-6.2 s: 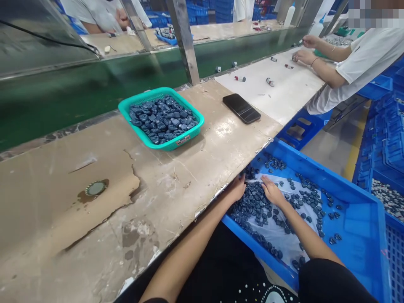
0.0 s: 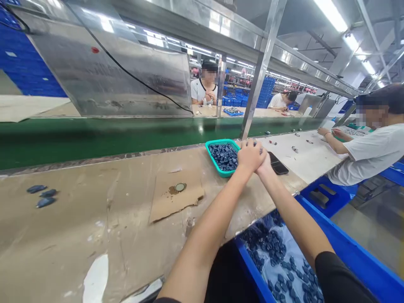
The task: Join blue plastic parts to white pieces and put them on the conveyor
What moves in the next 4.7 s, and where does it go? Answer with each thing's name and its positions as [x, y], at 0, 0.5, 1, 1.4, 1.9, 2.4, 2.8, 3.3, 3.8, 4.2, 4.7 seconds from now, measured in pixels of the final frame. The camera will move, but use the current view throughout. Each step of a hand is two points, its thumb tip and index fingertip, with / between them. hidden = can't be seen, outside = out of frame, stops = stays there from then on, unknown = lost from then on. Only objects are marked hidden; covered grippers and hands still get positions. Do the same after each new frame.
handful of blue plastic parts: [258, 148] [236, 153] [235, 148] hidden hidden hidden hidden hidden hidden hidden hidden
left hand: [264, 150]/[260, 147] [237, 140]/[233, 136] [232, 146]/[232, 143] [231, 145]/[235, 143] [199, 165]/[199, 164] [225, 142]/[224, 140] [235, 146]/[228, 144] [236, 144]/[226, 137] [236, 145]/[228, 141] stops

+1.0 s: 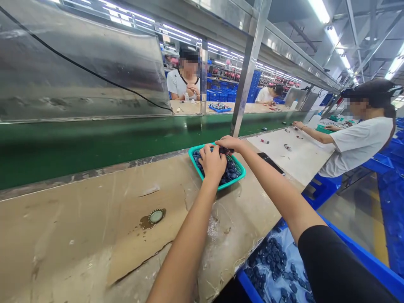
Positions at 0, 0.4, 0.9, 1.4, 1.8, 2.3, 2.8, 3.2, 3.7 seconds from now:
left hand: [221, 154]/[221, 150] [220, 153]/[225, 150] [183, 181]/[183, 179] [213, 150]/[212, 147] [225, 152]/[217, 149] [226, 149]/[214, 141] [226, 150]/[216, 145] stops
right hand: [213, 142]/[217, 146] [213, 134]/[217, 134] [240, 137]/[238, 139] [291, 221]/[286, 218] [288, 250]/[283, 244] [251, 243]/[245, 237] [251, 242]/[247, 238] [251, 243]/[246, 237] [236, 248]/[232, 243]

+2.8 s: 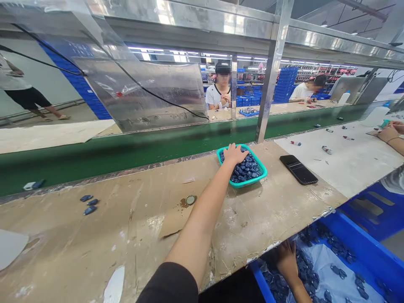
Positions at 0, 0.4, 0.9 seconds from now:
right hand: [275, 249]/[270, 243] [275, 250]/[270, 242] [257, 250]/[254, 243]

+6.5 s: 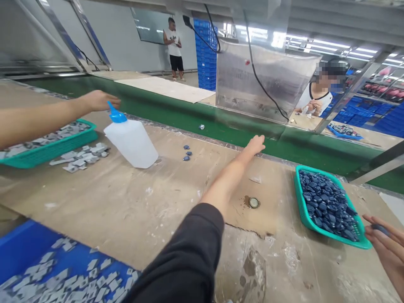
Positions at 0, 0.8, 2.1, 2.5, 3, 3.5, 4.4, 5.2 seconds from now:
white piece with blue strip: hidden [222, 186] [230, 199] [234, 198] [246, 153] [257, 155] stops
small blue plastic part: [380, 229] [257, 199] [247, 200] [248, 199] [247, 153] hidden hidden hidden
white piece with blue strip: [202, 127] [202, 127] [202, 127] [202, 127] [202, 127] [214, 140] [233, 163] [252, 214]
left hand: [263, 146]/[263, 141] [234, 187]/[236, 174] [246, 206]/[239, 200] [246, 205]/[236, 201] [244, 155]/[244, 152] [256, 142]/[254, 137] [237, 165]/[237, 159] [252, 214]/[256, 197]
right hand: [371, 228]/[369, 216] [260, 201]/[253, 201] [249, 205]/[264, 195] [239, 207]/[248, 197] [305, 201]/[311, 185] [328, 213]/[322, 212] [339, 218]/[330, 208] [291, 283]/[278, 215]

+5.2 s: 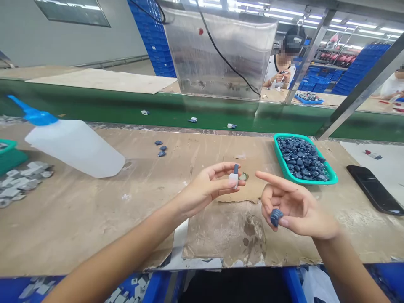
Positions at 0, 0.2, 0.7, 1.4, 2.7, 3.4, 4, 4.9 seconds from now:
white piece with blue strip: [234, 177] [232, 180] [219, 171] [223, 178] [224, 117] [292, 119] stops
small blue plastic part: [276, 217] [284, 224] [248, 173] [233, 175] [225, 120] hidden hidden hidden
white piece with blue strip: [193, 120] [193, 120] [193, 120] [193, 120] [193, 120] [235, 110] [210, 132] [220, 148]
small blue plastic part: hidden hidden hidden hidden hidden [265, 165] [244, 160] [242, 169]
left hand: [238, 183]/[241, 168] [235, 186]/[239, 172] [224, 179]/[224, 167] [229, 187]/[224, 166] [224, 125]/[226, 121] [233, 124]/[236, 124] [225, 151]/[227, 152] [237, 171]/[235, 167]
right hand: [279, 222]/[260, 174] [293, 233]/[257, 179] [250, 175]/[249, 173] [235, 175]/[250, 169] [303, 154]/[304, 151] [271, 166]/[267, 161] [246, 161]/[257, 160] [243, 166]/[254, 165]

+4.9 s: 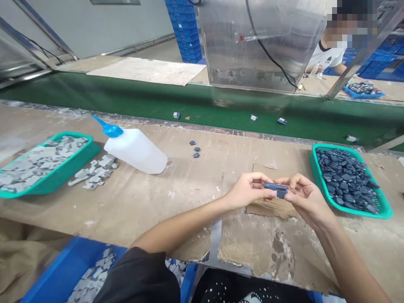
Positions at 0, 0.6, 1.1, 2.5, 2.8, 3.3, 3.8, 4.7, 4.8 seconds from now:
white piece with blue strip: [274, 189] [284, 198] [288, 210] [273, 126] stops
small blue plastic part: [282, 194] [288, 207] [293, 219] hidden hidden hidden hidden hidden hidden
white piece with blue strip: [254, 118] [254, 118] [254, 118] hidden [294, 124] [253, 165] [258, 172] [263, 183] [265, 184]
small blue plastic part: hidden hidden hidden hidden [376, 166] [283, 185] [280, 182] [274, 184] [272, 185]
left hand: [277, 197]/[273, 188] [284, 209]/[283, 199] [287, 220]/[290, 210] [298, 124]/[303, 121] [296, 126]/[295, 123] [256, 162]/[255, 157] [259, 175]/[253, 170] [268, 187]/[266, 181] [269, 189]/[268, 182]
right hand: [285, 194]/[295, 191] [290, 213]/[283, 194] [295, 225]/[289, 205] [357, 166]/[359, 157] [376, 172]/[377, 167] [285, 185]/[284, 183] [282, 185]/[276, 180] [276, 183]/[281, 170] [274, 185]/[279, 171]

